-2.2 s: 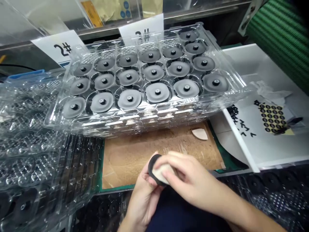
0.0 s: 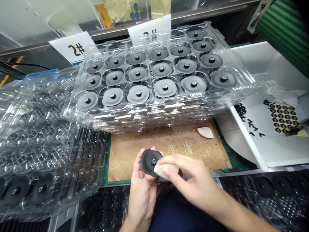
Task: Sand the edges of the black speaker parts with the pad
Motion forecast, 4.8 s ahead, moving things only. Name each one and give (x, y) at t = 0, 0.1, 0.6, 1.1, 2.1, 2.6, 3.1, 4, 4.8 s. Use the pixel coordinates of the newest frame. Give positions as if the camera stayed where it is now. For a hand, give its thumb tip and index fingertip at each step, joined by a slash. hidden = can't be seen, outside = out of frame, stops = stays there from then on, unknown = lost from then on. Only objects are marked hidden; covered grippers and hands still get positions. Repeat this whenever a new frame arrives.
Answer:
black oval speaker part: (152, 162) (154, 162) (153, 161) (152, 156) (169, 171) (188, 175) (176, 167) (161, 158) (152, 168)
white wedge sanding pad: (163, 170) (167, 160) (167, 159) (169, 149) (174, 180) (184, 159) (183, 151) (182, 145) (150, 169)
left hand: (153, 168)/(144, 151) (154, 169)/(144, 152) (154, 166)/(144, 150) (151, 162)/(144, 148) (177, 174)/(168, 151) (197, 177)/(192, 162) unknown
right hand: (165, 166)/(157, 163) (166, 166)/(157, 163) (166, 164)/(158, 162) (170, 152)/(164, 149) (180, 177)/(164, 170) (192, 164)/(172, 170) unknown

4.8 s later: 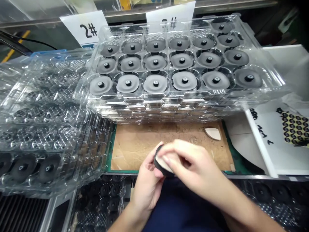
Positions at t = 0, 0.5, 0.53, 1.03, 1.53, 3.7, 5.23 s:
black oval speaker part: (164, 161) (169, 158) (169, 158) (182, 166) (176, 158) (183, 168) (168, 163)
white wedge sanding pad: (164, 162) (169, 170) (174, 174) (177, 146) (174, 133) (186, 135) (159, 147)
left hand: (165, 170)/(161, 146) (171, 168)/(169, 142) (170, 168)/(168, 140) (179, 165)/(183, 155) (169, 162)/(174, 144) (187, 171)/(183, 148) (170, 163)/(164, 144)
right hand: (165, 161)/(157, 164) (179, 163)/(168, 162) (180, 167)/(170, 167) (185, 153)/(172, 156) (182, 139)/(173, 138) (189, 140)/(179, 138) (179, 148)/(162, 150)

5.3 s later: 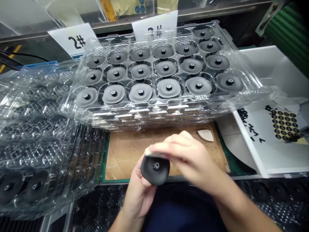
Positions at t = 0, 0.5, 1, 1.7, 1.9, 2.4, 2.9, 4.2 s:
black oval speaker part: (155, 168) (154, 161) (160, 162) (160, 188) (154, 180) (153, 192) (150, 183) (179, 214)
white wedge sanding pad: (152, 153) (175, 151) (173, 151) (170, 151) (169, 151) (136, 175) (175, 149) (178, 147)
left hand: (156, 174)/(152, 149) (153, 168)/(149, 144) (163, 175)/(161, 154) (160, 182)/(166, 169) (137, 189)/(154, 161) (134, 190)/(155, 177) (131, 200)/(150, 159) outside/(168, 165)
right hand: (164, 154)/(148, 156) (175, 150)/(167, 145) (170, 181)/(154, 173) (161, 181)/(144, 186) (170, 150)/(162, 148) (158, 179)/(139, 181) (177, 148)/(168, 149) outside

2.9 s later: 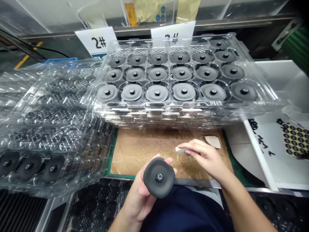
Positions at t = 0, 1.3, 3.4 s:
black oval speaker part: (159, 178) (184, 209) (63, 140)
left hand: (145, 188)/(160, 155) outside/(177, 162) unknown
right hand: (184, 149)/(176, 149) (199, 231)/outside outside

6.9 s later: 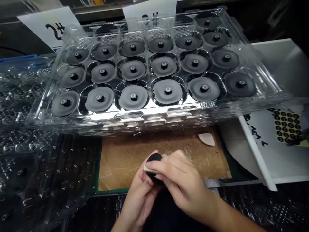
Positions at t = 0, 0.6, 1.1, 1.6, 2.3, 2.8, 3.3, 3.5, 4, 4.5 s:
black oval speaker part: (155, 168) (155, 185) (162, 180) (159, 199) (162, 202) (154, 185) (151, 183) (154, 187) (156, 193) (153, 181)
white wedge sanding pad: (150, 168) (150, 194) (189, 171) outside outside (185, 163) (185, 167) (177, 193) (178, 197) (170, 183)
left hand: (149, 172)/(153, 154) (152, 194)/(149, 162) (157, 191)/(155, 159) (165, 202)/(157, 172) (161, 215)/(155, 174) (143, 197)/(149, 165) (142, 200)/(146, 164) (155, 206)/(146, 167) (160, 216)/(147, 170) (155, 194)/(146, 162)
right hand: (169, 166)/(155, 161) (172, 189)/(156, 185) (187, 176)/(177, 160) outside/(155, 222) outside/(174, 225) (187, 158)/(178, 154) (184, 164)/(179, 157) (183, 189)/(174, 181) (175, 200)/(164, 199) (172, 179)/(165, 176)

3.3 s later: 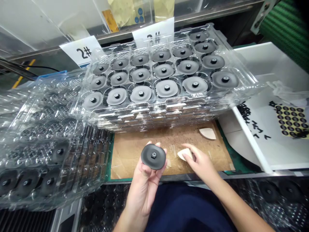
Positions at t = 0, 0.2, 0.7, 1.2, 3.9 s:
white wedge sanding pad: (185, 155) (172, 159) (172, 160) (168, 157) (161, 157)
left hand: (146, 164)/(150, 145) (156, 167)/(150, 147) (159, 172)/(150, 148) (156, 162)/(150, 145) unknown
right hand: (184, 153)/(180, 148) (177, 158)/(171, 154) (171, 165)/(163, 164) (171, 155)/(165, 154) (177, 149)/(165, 152)

